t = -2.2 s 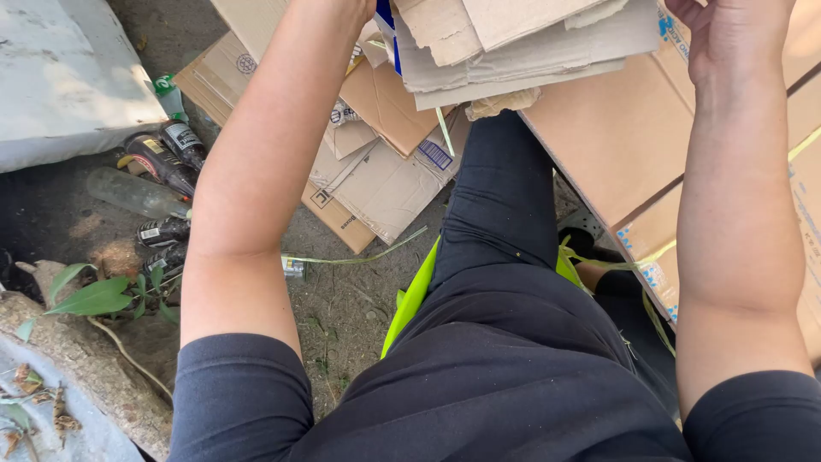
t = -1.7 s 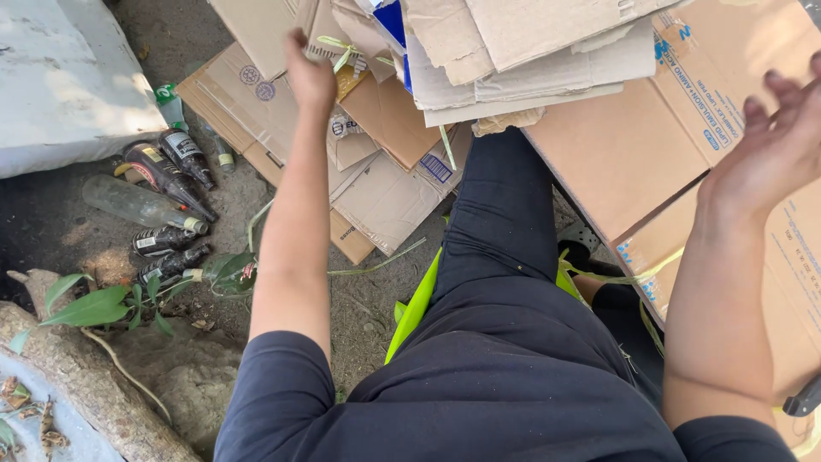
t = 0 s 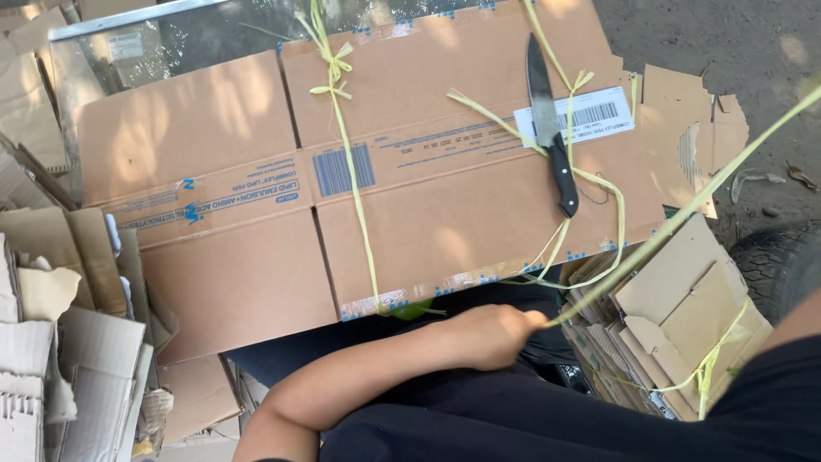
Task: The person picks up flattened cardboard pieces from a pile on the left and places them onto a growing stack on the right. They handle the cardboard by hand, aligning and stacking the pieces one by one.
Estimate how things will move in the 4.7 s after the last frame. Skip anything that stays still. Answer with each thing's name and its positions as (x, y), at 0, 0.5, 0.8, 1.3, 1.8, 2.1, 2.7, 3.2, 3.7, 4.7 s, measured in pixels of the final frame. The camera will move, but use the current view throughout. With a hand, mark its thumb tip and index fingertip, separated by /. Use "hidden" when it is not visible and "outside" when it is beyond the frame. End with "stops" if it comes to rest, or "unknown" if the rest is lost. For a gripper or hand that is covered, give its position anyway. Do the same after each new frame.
long torn cardboard piece: hidden hidden hidden (4, 392) (4, 392) (4, 392) (4, 392) outside outside outside
long yellow plastic string: (673, 221) (603, 204) (572, 188) stops
left hand: (519, 337)/(537, 333) (541, 336)/(569, 303) (412, 314)/(437, 285) (361, 291)/(374, 271) outside outside outside outside outside outside

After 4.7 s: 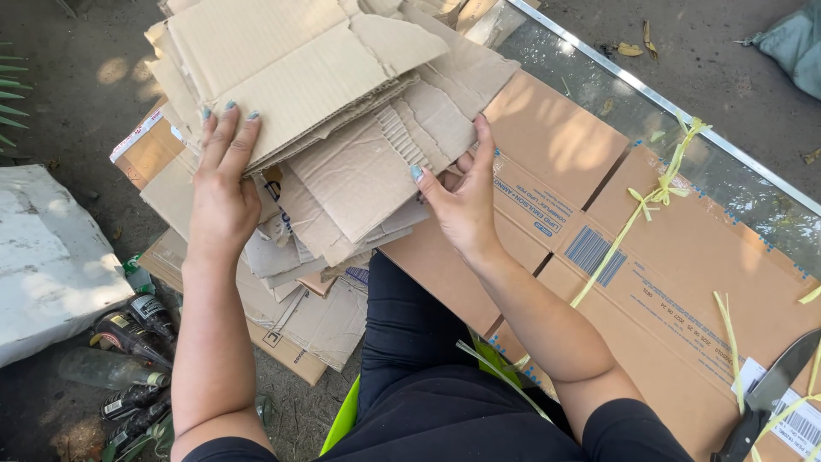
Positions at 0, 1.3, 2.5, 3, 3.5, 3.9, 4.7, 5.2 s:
long torn cardboard piece: (391, 148) (487, 192) (613, 126) (599, 189) (764, 187) (636, 246) (652, 241) (657, 233)
folded tan cardboard piece with pointed corner: (295, 71) (335, 75) (305, 70) stops
left hand: (233, 169)/(260, 116) (238, 172)/(248, 117) (249, 215)/(251, 160) (348, 26)/outside (514, 68)/outside (524, 195)/(523, 140) (548, 190)/(546, 148) (558, 179)/(552, 150)
right hand: (418, 172)/(485, 118) (550, 243)/(568, 214) (732, 234)/(737, 174) unknown

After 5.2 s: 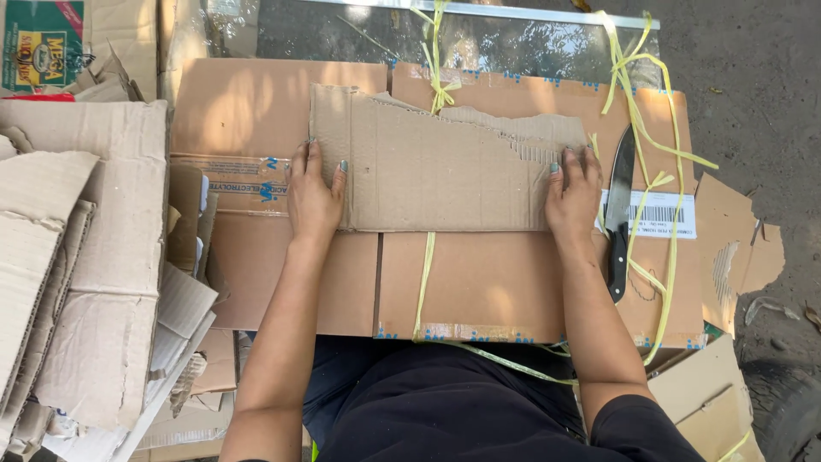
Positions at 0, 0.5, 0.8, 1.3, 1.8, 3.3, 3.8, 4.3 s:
folded tan cardboard piece with pointed corner: (32, 237) (32, 237) (32, 237) (32, 237) (32, 237) hidden hidden outside
left hand: (341, 169)/(316, 144) (336, 165)/(313, 140) (335, 163)/(311, 136) (347, 165)/(333, 146) (363, 169)/(332, 140) unknown
right hand: (556, 170)/(565, 151) (529, 162)/(545, 142) (530, 164)/(546, 141) (538, 162)/(538, 143) (528, 163)/(543, 144) (102, 361)/(57, 341) (114, 353)/(43, 312) (182, 313)/(152, 226)

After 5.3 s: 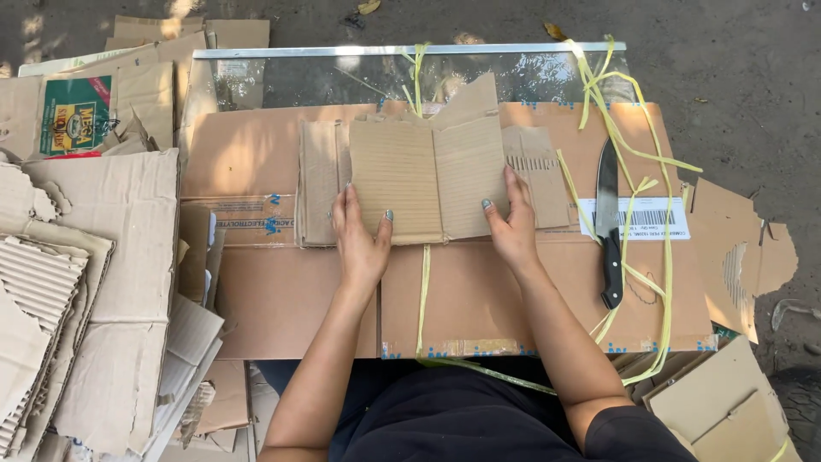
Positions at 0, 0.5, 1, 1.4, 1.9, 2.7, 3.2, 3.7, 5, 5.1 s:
cardboard piece printed 'bottles x 1000 mL': (26, 327) (26, 327) (26, 327) (26, 327) (26, 327) (39, 282) outside outside (439, 175) (434, 175)
left hand: (386, 219)/(352, 186) (397, 222)/(364, 193) (398, 219)/(366, 195) (383, 290)/(379, 267) outside outside outside outside (378, 206)/(323, 167) (375, 205)/(323, 165)
right hand: (485, 206)/(505, 167) (486, 206)/(498, 176) (487, 204)/(495, 176) (480, 195)/(478, 166) (243, 295)/(186, 298) (116, 344)/(78, 313) (108, 341)/(64, 285) (145, 333)/(93, 242) (507, 203)/(540, 157) (503, 203)/(533, 158)

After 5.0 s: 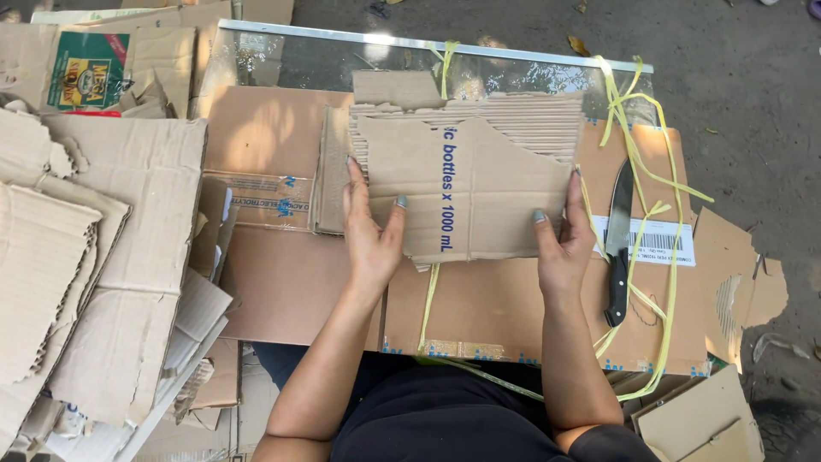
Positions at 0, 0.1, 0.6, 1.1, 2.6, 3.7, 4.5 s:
cardboard piece printed 'bottles x 1000 mL': (464, 180) (460, 178) (445, 185) (441, 190) (448, 182) (449, 193) (282, 273)
left hand: (403, 206)/(353, 159) (399, 203)/(352, 158) (394, 200)/(360, 167) (412, 199)/(366, 169) (407, 194)/(372, 161) (413, 202)/(374, 177) (39, 368)/outside
right hand: (534, 217)/(574, 175) (529, 217)/(567, 176) (506, 216)/(532, 177) (499, 214)/(520, 182) (507, 217)/(521, 190) (505, 226)/(501, 199) (268, 258)/(209, 254)

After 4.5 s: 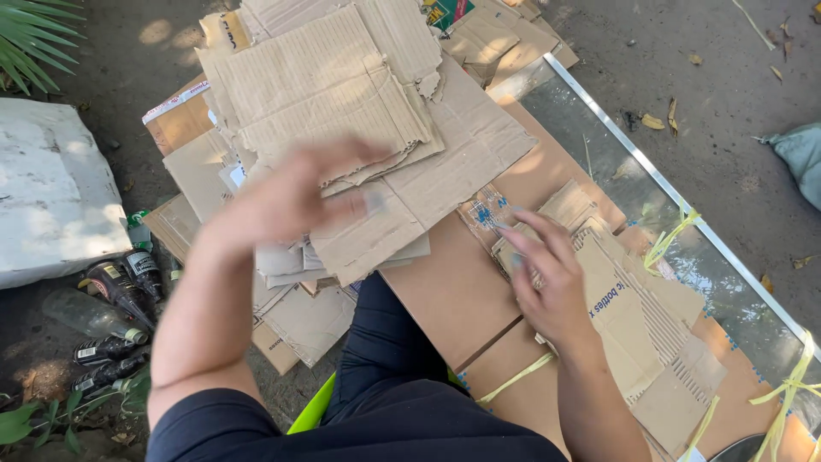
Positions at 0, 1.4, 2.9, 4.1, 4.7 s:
creased tan cardboard piece with ragged edge: (314, 96) (341, 121) (458, 186) (621, 340) (592, 312)
left hand: (370, 206)/(388, 158) (255, 83)/(251, 78) (345, 210)/(340, 140) (560, 316)/(585, 282) (537, 285)/(552, 255)
right hand: (520, 265)/(500, 230) (416, 201)/(432, 152) (569, 264)/(603, 217) (640, 405)/(685, 404) (622, 366)/(661, 363)

